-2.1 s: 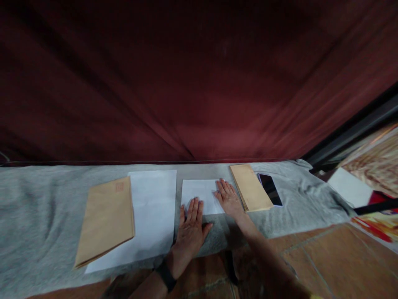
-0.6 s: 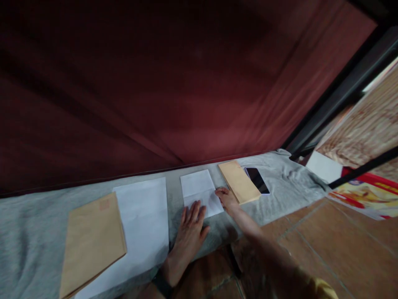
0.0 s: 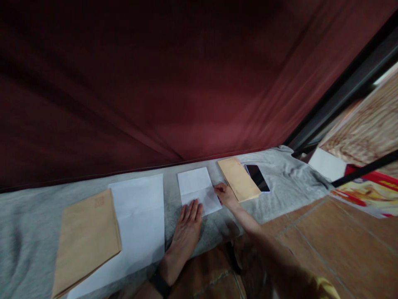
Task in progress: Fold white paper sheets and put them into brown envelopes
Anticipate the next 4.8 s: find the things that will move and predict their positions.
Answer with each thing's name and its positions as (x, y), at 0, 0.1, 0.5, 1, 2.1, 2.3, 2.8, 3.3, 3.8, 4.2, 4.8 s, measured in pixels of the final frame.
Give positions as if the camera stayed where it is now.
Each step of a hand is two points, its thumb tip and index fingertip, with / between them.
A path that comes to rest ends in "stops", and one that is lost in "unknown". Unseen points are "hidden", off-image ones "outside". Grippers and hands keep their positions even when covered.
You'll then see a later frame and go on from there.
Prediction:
left hand: (193, 221)/(201, 206) (193, 221)/(201, 207) (196, 219)/(199, 202) (192, 218)/(189, 200) (209, 226)/(205, 206) (208, 228)/(203, 207) (201, 227)/(198, 207) (200, 212)/(198, 195) (200, 221)/(198, 200) (191, 222)/(199, 205) (188, 212)/(191, 212)

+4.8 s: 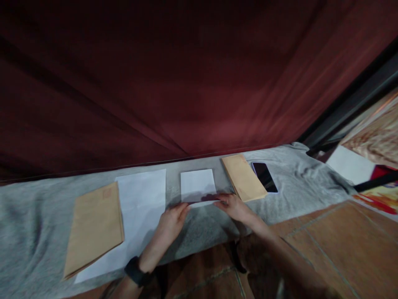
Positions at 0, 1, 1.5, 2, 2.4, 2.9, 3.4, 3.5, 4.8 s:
left hand: (188, 208)/(191, 209) (181, 199)/(181, 193) (183, 198)/(179, 187) (182, 196)/(181, 188) (183, 192)/(181, 186) (183, 193)/(184, 191) (182, 195)/(183, 197) stops
right hand: (215, 202)/(211, 203) (213, 191)/(215, 190) (212, 188)/(214, 188) (213, 186)/(213, 190) (213, 185)/(213, 187) (212, 183)/(214, 184) stops

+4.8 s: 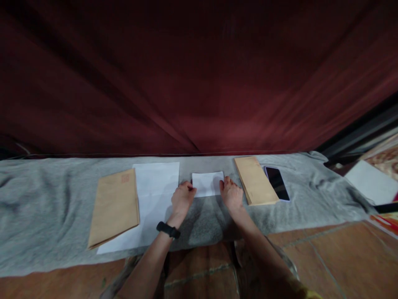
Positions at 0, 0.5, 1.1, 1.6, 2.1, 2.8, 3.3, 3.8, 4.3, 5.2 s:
left hand: (194, 189)/(193, 190) (193, 189)/(191, 186) (210, 200)/(210, 188) (217, 209)/(214, 193) (212, 208)/(209, 192) (204, 196)/(200, 181) (208, 189)/(204, 176) (203, 189)/(200, 176) (198, 188)/(193, 176) (206, 193)/(204, 180)
right hand: (223, 182)/(225, 182) (223, 182)/(225, 183) (223, 182)/(224, 183) (208, 187)/(207, 179) (207, 193)/(206, 182) (217, 191)/(217, 179) (217, 190)/(217, 179) (210, 189)/(211, 178) (219, 188)/(222, 175) (224, 185)/(225, 187)

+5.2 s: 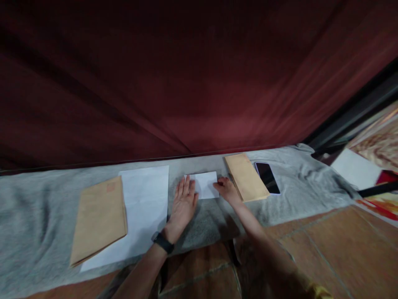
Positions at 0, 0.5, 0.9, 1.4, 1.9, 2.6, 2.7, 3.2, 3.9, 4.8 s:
folded white paper sheet: (201, 185) (200, 181) (192, 177) (195, 187) (200, 193) stops
left hand: (197, 195)/(194, 182) (195, 194)/(198, 181) (188, 182)/(193, 181) (182, 184)/(178, 182) (187, 199)/(188, 188) (214, 219)/(211, 202) (213, 219)/(211, 205) (212, 219)/(212, 204) (200, 215)/(194, 196) (203, 197)/(202, 182)
right hand: (215, 185)/(216, 187) (218, 176)/(217, 173) (209, 184)/(209, 179) (211, 186)/(212, 188) (216, 185)/(213, 184) (204, 191)/(198, 185) (200, 195)/(194, 190) (199, 205)/(195, 193) (207, 212)/(205, 194) (210, 208)/(209, 192)

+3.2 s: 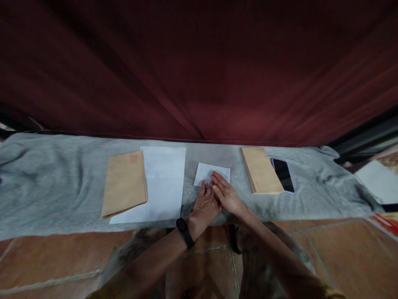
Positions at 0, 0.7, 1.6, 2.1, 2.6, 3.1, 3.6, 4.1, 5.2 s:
folded white paper sheet: (212, 177) (213, 177) (213, 176) (212, 175) (214, 176) (211, 176) (213, 176) (214, 175) (223, 162)
left hand: (223, 202)/(224, 189) (212, 197)/(208, 179) (216, 181)/(216, 168) (212, 179)/(213, 166) (210, 178)/(204, 164) (226, 201)/(228, 188) (229, 204)/(231, 190) (224, 204)/(228, 192) (229, 181)/(222, 180)
right hand: (213, 188)/(209, 177) (219, 196)/(219, 178) (222, 192)/(223, 178) (219, 183)/(221, 171) (225, 183)/(227, 170) (227, 180)/(226, 169) (228, 175)/(227, 165) (229, 171)/(227, 168) (226, 171)/(225, 174)

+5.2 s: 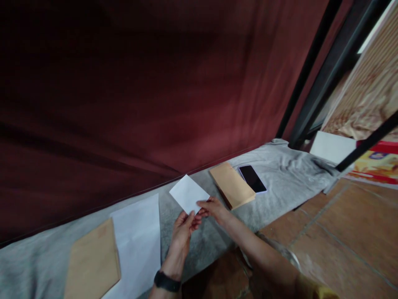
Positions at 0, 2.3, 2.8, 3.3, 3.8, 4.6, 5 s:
folded white paper sheet: (189, 195) (190, 204) (195, 210) (195, 211) stops
right hand: (195, 203)/(197, 205) (204, 199)/(205, 201) (210, 204)/(210, 205) (192, 219)/(188, 209) (198, 220)/(190, 209) (194, 219)/(188, 209) (192, 219)/(188, 209)

